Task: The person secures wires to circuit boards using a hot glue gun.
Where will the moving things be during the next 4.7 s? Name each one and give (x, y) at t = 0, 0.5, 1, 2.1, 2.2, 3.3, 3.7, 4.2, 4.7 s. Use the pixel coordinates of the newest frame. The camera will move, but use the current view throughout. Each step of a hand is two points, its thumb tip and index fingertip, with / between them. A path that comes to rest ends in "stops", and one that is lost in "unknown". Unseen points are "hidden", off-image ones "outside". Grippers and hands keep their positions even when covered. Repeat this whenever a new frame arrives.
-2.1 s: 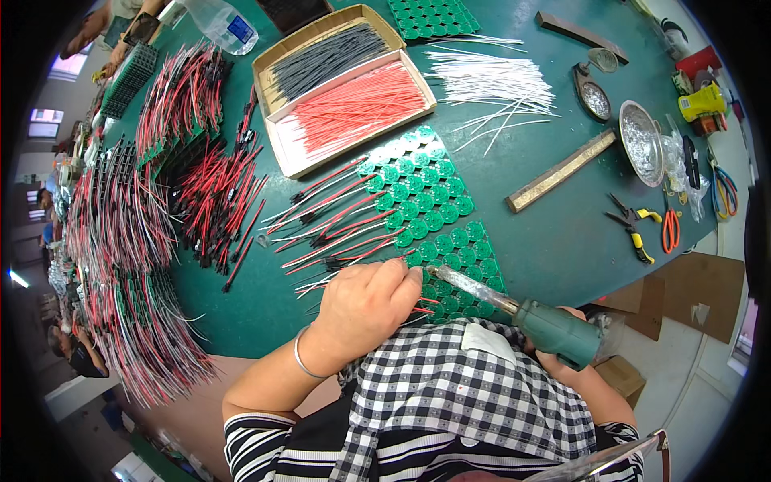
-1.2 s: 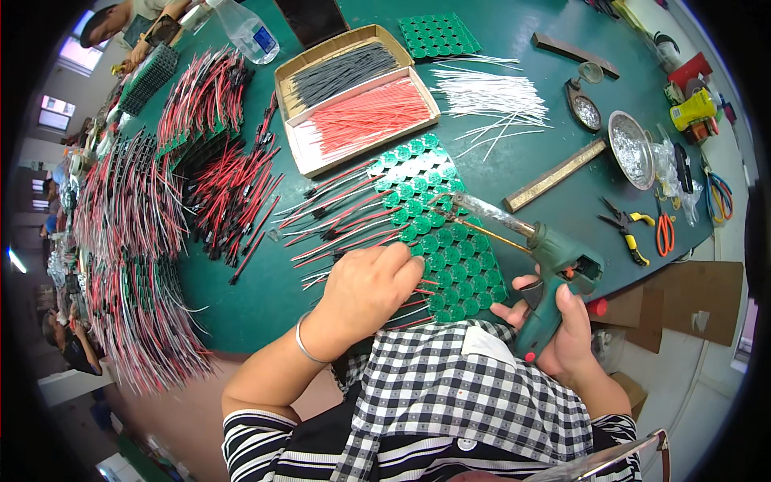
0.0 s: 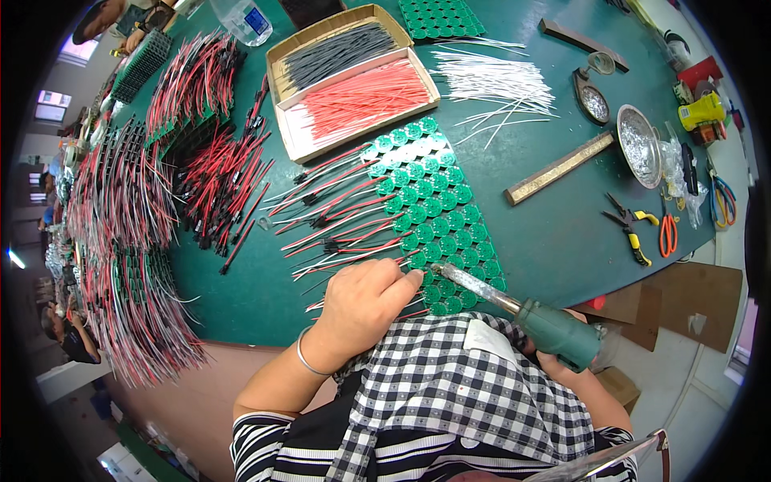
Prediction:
green soldering gun: (543, 324) (542, 324) (554, 321) (542, 321) (539, 320) (575, 300) (571, 325) (562, 327) (551, 331)
left hand: (407, 289)/(416, 277) (408, 290)/(417, 277) (406, 290)/(417, 275) (398, 283)/(414, 272) (398, 284)/(414, 273) (413, 327)/(391, 312) (403, 308)/(431, 270) (412, 303)/(421, 293) (412, 303)/(423, 295)
right hand: (529, 344)/(525, 327) (533, 343)/(529, 325) (532, 342)/(532, 325) (528, 348)/(525, 327) (526, 347)/(524, 326) (560, 335)/(558, 297) (551, 355)/(548, 328) (543, 356)/(545, 329) (536, 357)/(532, 339)

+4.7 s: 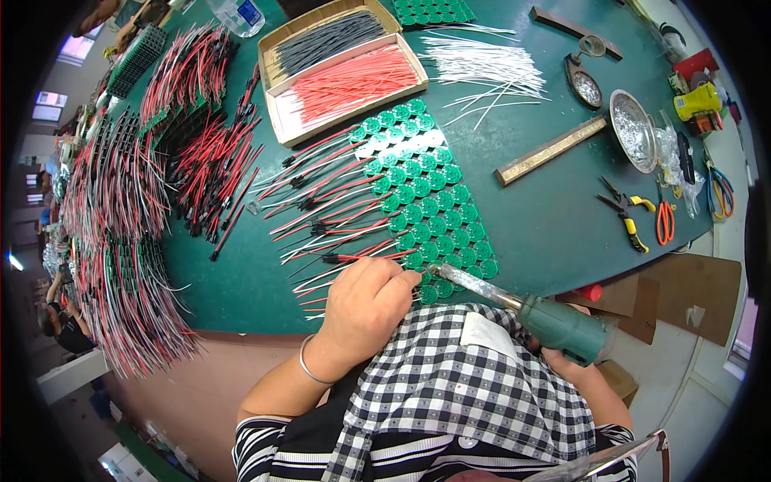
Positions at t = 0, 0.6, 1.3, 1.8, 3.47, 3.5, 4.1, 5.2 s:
green soldering gun: (547, 318) (545, 318) (546, 314) (551, 310) (581, 318) (580, 316) (560, 320) (563, 315)
left hand: (403, 287)/(413, 279) (403, 285)/(411, 278) (397, 280)/(403, 274) (402, 278)/(406, 272) (415, 299)/(425, 289) (414, 302)/(425, 291) (409, 301)/(421, 298) (414, 292)/(419, 294)
right hand: (531, 345)/(527, 326) (532, 342)/(529, 324) (531, 346)/(530, 322) (537, 338)/(539, 310) (573, 349)/(557, 317) (574, 350)/(557, 318) (542, 351)/(542, 331) (550, 343)/(547, 320)

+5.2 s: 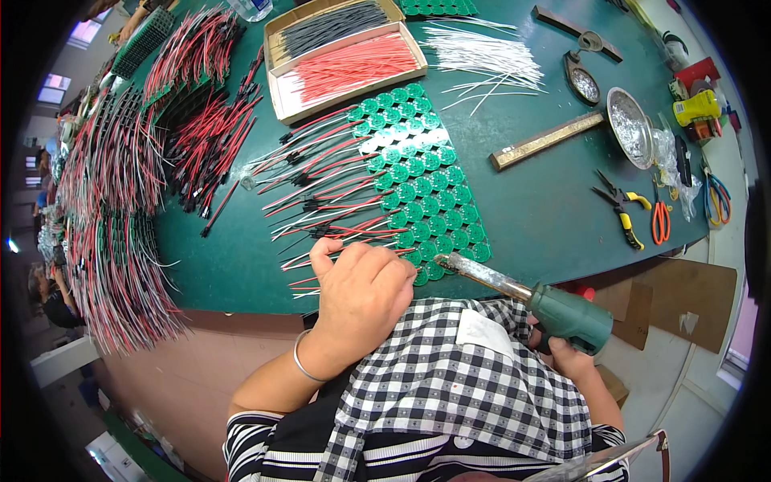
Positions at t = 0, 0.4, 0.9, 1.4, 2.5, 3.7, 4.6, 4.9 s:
green soldering gun: (555, 307) (547, 312) (578, 299) (550, 312) (603, 259) (602, 216) (482, 120) (569, 81)
small bunch of red wires: hidden hidden hidden hidden hidden (371, 69) (297, 168) (279, 135)
left hand: (403, 275)/(407, 277) (403, 278)/(407, 278) (405, 276)/(407, 277) (403, 272)/(403, 276) (381, 161)/(381, 156) (374, 67)/(367, 62) (398, 195)/(404, 186) (324, 146)/(333, 144)
right hand: (542, 335)/(538, 312) (529, 341)/(529, 321) (547, 334)/(546, 305) (533, 338)/(530, 323) (591, 294)/(590, 255) (600, 246)/(589, 218) (475, 153)/(475, 118) (588, 89)/(579, 61)

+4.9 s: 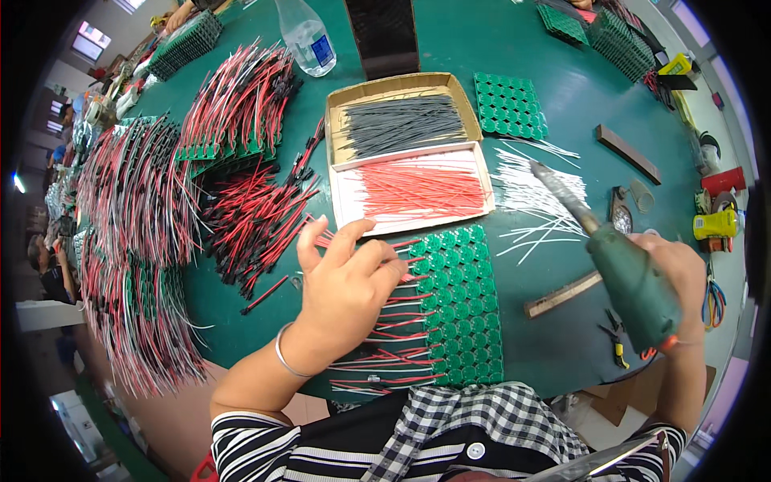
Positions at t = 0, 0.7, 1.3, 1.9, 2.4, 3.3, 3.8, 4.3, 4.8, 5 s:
green soldering gun: (618, 263) (541, 314) (518, 311) (536, 317) (520, 330) (533, 333) (516, 349) (517, 348) (534, 356) (523, 364)
small bunch of red wires: (343, 247) (339, 234) (337, 229) (333, 231) (312, 241) (313, 251) (311, 260) (311, 263) (313, 274) (314, 283)
left hand: (389, 272)/(398, 270) (402, 256)/(409, 252) (397, 255)/(404, 249) (392, 256)/(398, 250) (394, 271)/(402, 263) (390, 280)/(399, 269) (392, 296)/(402, 282) (395, 294)/(400, 284) (394, 306)/(405, 291) (393, 313)/(405, 300)
right hand: (629, 273)/(634, 247) (524, 352)/(523, 313) (501, 343)/(514, 308) (520, 349)/(525, 318) (505, 360)/(508, 331) (514, 361)/(508, 352) (504, 371)/(499, 354) (502, 370)/(500, 354) (511, 382)/(509, 369) (506, 386)/(502, 370)

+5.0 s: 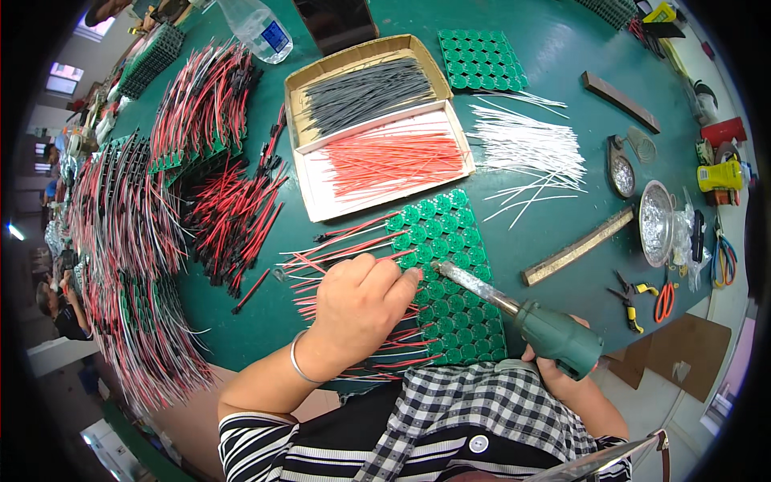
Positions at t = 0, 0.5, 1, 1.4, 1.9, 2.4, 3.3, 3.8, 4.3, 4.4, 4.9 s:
green soldering gun: (545, 328) (533, 326) (556, 327) (552, 339) (537, 338) (552, 340) (542, 351) (554, 359) (539, 362) (538, 363) (548, 363)
small bunch of red wires: (320, 270) (323, 268) (324, 267) (328, 277) (332, 282) (333, 280) (342, 295) (343, 298) (348, 306) stops
left hand: (404, 289)/(414, 274) (403, 289)/(413, 275) (404, 288)/(412, 274) (407, 299)/(419, 287) (414, 301)/(420, 291) (415, 297)/(418, 289) (418, 317)/(426, 305) (419, 319)/(428, 308) (422, 329)/(432, 319) stops
right hand: (529, 354)/(525, 336) (523, 354)/(522, 334) (537, 353)/(532, 334) (533, 371)/(529, 348) (524, 367)/(524, 349) (531, 366)/(527, 354) (529, 374)/(529, 358) (532, 384)/(528, 368) (524, 386)/(527, 365) (526, 385)/(527, 367) (528, 389)/(525, 373)

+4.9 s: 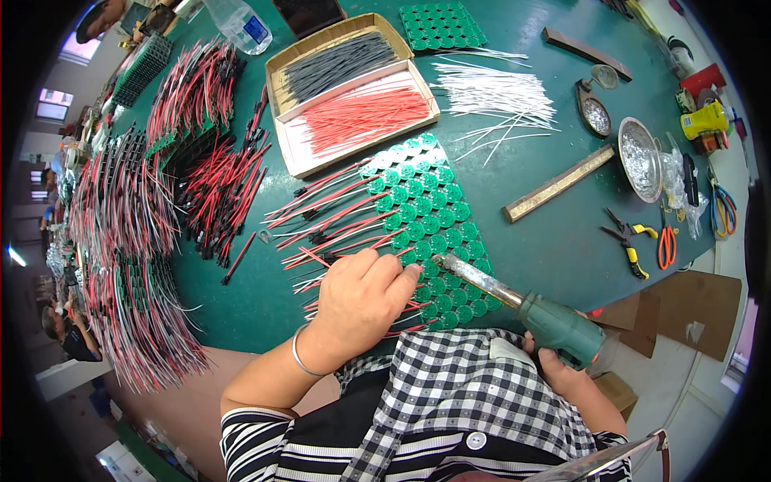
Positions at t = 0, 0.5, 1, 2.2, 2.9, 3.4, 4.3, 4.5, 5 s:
green soldering gun: (547, 319) (549, 314) (555, 324) (550, 332) (557, 325) (561, 334) (548, 344) (544, 342) (556, 338)
small bunch of red wires: (326, 265) (327, 265) (327, 269) (335, 280) (337, 279) (337, 281) (345, 292) stops
left hand: (406, 283)/(410, 273) (407, 282)/(411, 272) (404, 285)/(412, 273) (413, 299)/(420, 287) (413, 299)/(419, 286) (415, 295)/(421, 286) (419, 316)/(428, 302) stops
right hand: (529, 350)/(524, 334) (527, 346)/(526, 327) (533, 356)/(525, 338) (530, 363)/(527, 344) (537, 354)/(535, 338) (539, 362)/(536, 346) (536, 372)/(532, 348) (532, 372)/(531, 347) (537, 366)/(537, 349)

